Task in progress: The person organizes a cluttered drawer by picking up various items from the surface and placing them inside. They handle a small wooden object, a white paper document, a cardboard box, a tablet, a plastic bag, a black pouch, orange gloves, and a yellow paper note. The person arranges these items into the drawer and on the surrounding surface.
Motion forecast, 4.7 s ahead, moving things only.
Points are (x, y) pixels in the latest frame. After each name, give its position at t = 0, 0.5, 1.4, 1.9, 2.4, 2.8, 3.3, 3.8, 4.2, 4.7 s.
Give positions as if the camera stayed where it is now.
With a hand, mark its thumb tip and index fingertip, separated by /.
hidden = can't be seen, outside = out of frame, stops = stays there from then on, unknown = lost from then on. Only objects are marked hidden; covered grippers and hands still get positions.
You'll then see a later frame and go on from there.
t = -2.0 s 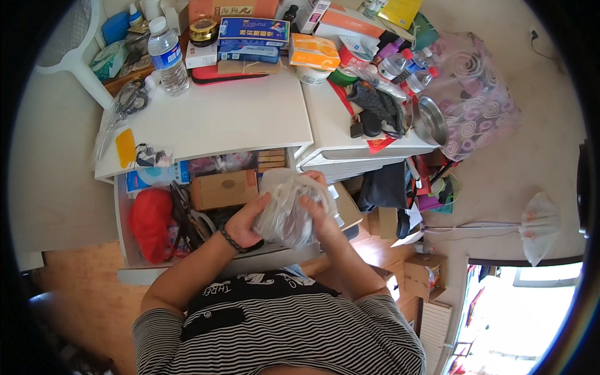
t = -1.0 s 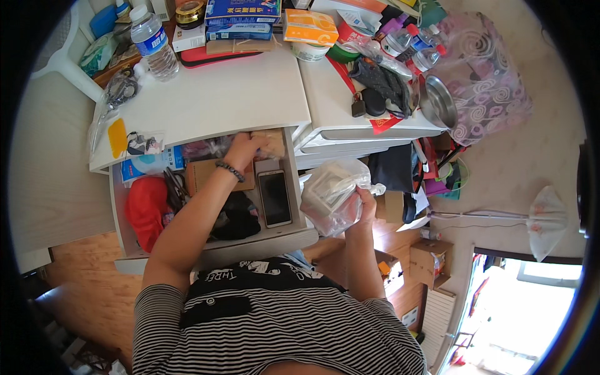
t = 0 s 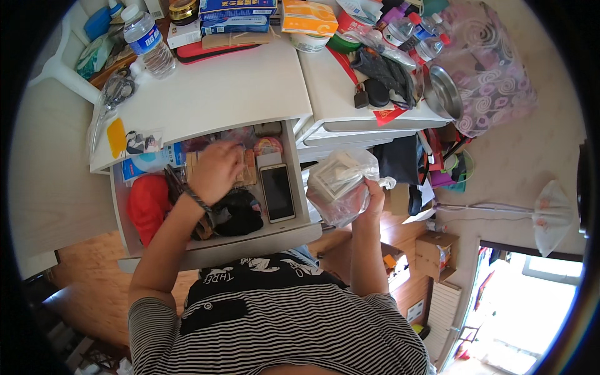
translucent white plastic bag of items: (341, 187) (346, 188) (283, 160) (250, 198) (248, 204) (233, 213) (206, 229) stops
pack of wooden clips: (230, 167) (213, 166) stops
smartphone with white paper: (277, 192) (277, 192) (257, 209) (237, 211) (215, 209) (244, 199) (242, 186) (274, 176) (294, 176) (246, 207)
bunch of scissors: (190, 204) (190, 204) (190, 204) (190, 204) (190, 204) (190, 204) (162, 211) (176, 210) (185, 208) (172, 211)
left hand: (238, 163)/(238, 146) (273, 174)/(273, 149) (251, 210)/(245, 197) (225, 210)/(217, 199) (199, 208)/(193, 199) (226, 197)/(226, 182) (200, 213)/(210, 200) (207, 216)/(191, 213) (214, 214)/(206, 216) (203, 210)/(205, 209)
right hand: (365, 179)/(359, 164) (366, 182)/(360, 168) (310, 155)/(315, 148) (278, 215)/(269, 173) (279, 209)/(264, 174) (257, 205)/(251, 187) (255, 193)/(248, 180) (280, 185)/(277, 171) (297, 188)/(293, 176) (260, 209)/(261, 200)

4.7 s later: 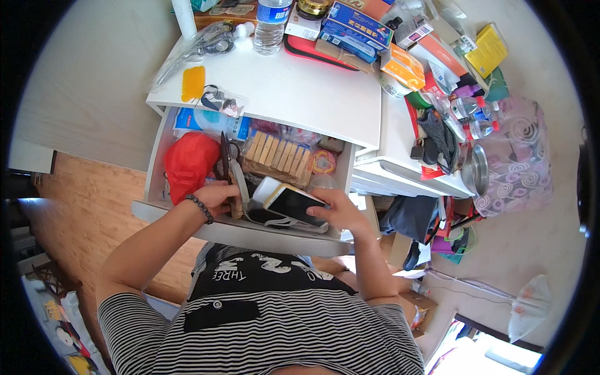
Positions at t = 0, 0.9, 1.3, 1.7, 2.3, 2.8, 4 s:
pack of wooden clips: (278, 157) (266, 157) (300, 150) (312, 145) (331, 147) (328, 158) (328, 158)
smartphone with white paper: (294, 203) (264, 207) stops
bunch of scissors: (232, 178) (209, 179) (217, 180) (224, 178) (262, 166) (272, 161) (256, 151)
left hand: (242, 191)/(242, 190) (211, 219)/(208, 207) (207, 222)/(209, 206) (210, 214)/(208, 196) (251, 193)/(243, 180) (256, 162)/(265, 144) (188, 200)/(193, 177)
right hand: (306, 210)/(308, 203) (282, 184)/(274, 148) (307, 172)/(311, 138) (310, 164)/(330, 144) (317, 166)/(318, 149) (307, 175)/(310, 150) (276, 176)/(279, 132)

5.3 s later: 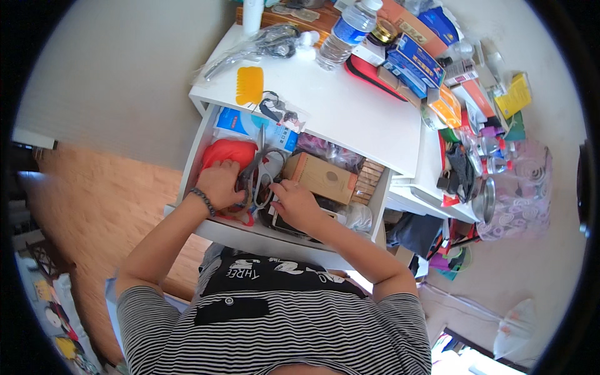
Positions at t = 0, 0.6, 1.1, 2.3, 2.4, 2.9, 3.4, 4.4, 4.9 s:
bunch of scissors: (257, 178) (246, 186) (245, 181) stops
round black earphone case: (452, 182) (452, 182) (452, 182) (395, 176) (374, 179) (345, 187) (331, 204) (329, 206) (328, 197)
red cap: (229, 157) (228, 156) (230, 170) stops
left hand: (242, 193)/(235, 171) (237, 195)/(232, 173) (246, 192)/(243, 176) (333, 201)/(336, 178) (355, 203)/(357, 162) (346, 211)/(352, 161) (327, 222)/(341, 178) (329, 233)/(340, 185) (331, 219)/(333, 175)
right hand: (274, 205)/(272, 188) (261, 207)/(257, 191) (414, 192)/(423, 183) (415, 180)/(408, 167) (390, 186)/(389, 170) (361, 193)/(363, 186) (352, 191)/(356, 188) (349, 190)/(353, 188) (344, 194)/(342, 180)

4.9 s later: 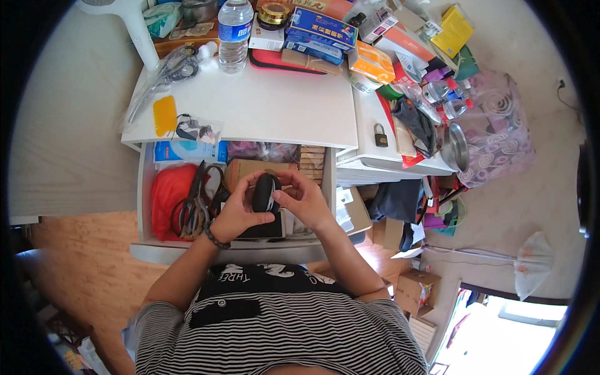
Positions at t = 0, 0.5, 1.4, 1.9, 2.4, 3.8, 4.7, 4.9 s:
left hand: (271, 217)/(264, 172) (253, 197)/(258, 170) (248, 196)/(253, 169) (246, 199)/(251, 167) (247, 200)/(251, 167) (252, 201)/(250, 163) (245, 200)/(247, 163) (249, 205)/(248, 164)
right hand: (278, 188)/(276, 174) (290, 186)/(280, 175) (278, 201)/(274, 175) (279, 204)/(276, 179) (282, 192)/(285, 184) (280, 201)/(280, 175) stops

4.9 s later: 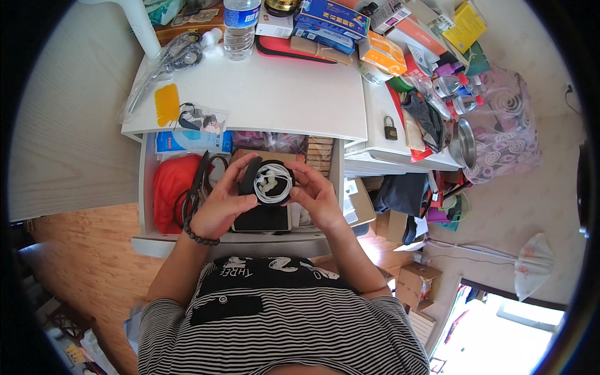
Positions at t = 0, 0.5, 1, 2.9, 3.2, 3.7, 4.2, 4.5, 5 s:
round black earphone case: (269, 182) (263, 183) (266, 211) (173, 202) (166, 202) (166, 205) stops
black padlock: (390, 130) (390, 130) (390, 130) (390, 130) (390, 130) (388, 128) (332, 166) (237, 175) (224, 192)
left hand: (257, 199)/(255, 155) (268, 199)/(255, 151) (267, 213)/(266, 188) (181, 204)/(176, 178) (170, 208)/(164, 198) (168, 205)/(169, 196) (175, 208)/(171, 198) (205, 204)/(200, 189) (210, 210)/(207, 189)
right hand: (290, 191)/(287, 163) (280, 199)/(281, 163) (287, 192)/(280, 172) (267, 213)/(266, 206) (280, 209)/(281, 202) (379, 133)/(394, 121) (320, 171)/(324, 145) (235, 189)/(238, 166) (219, 203)/(224, 190)

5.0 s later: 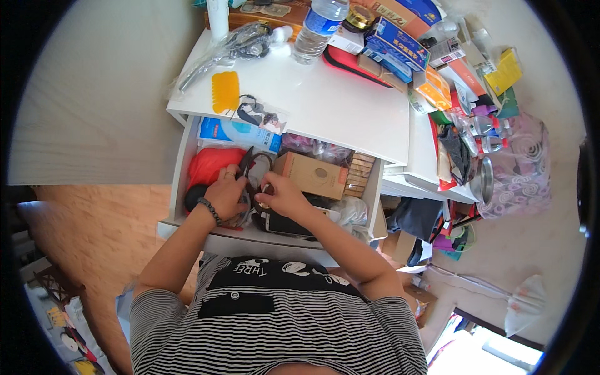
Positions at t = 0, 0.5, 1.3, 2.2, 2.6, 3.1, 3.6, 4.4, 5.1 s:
smartphone with white paper: (289, 224) (289, 224) (289, 224) (289, 224) (289, 224) (306, 227) (300, 221) (335, 185) (344, 181)
bunch of scissors: (244, 187) (243, 183) (266, 202) (266, 202) (266, 202) (266, 202) (266, 202) (266, 202) (249, 181)
small clear packet with printed card: (261, 114) (261, 114) (259, 113) (343, 199) (356, 214) (352, 229) (356, 232) (271, 223) (264, 216)
left hand: (244, 206)/(245, 184) (243, 193)/(244, 180) (258, 160)/(258, 151) (342, 188)/(345, 174) (318, 197)/(326, 183) (297, 224)/(301, 208) (295, 213)/(301, 197) (297, 167)/(300, 156) (253, 212)/(250, 206)
right hand: (257, 200)/(264, 189) (257, 216)/(258, 209) (282, 139)/(281, 124) (346, 192)/(345, 185) (363, 208)/(363, 204) (357, 217)/(355, 213) (359, 220)/(359, 216) (285, 224)/(283, 216) (331, 284)/(315, 274)

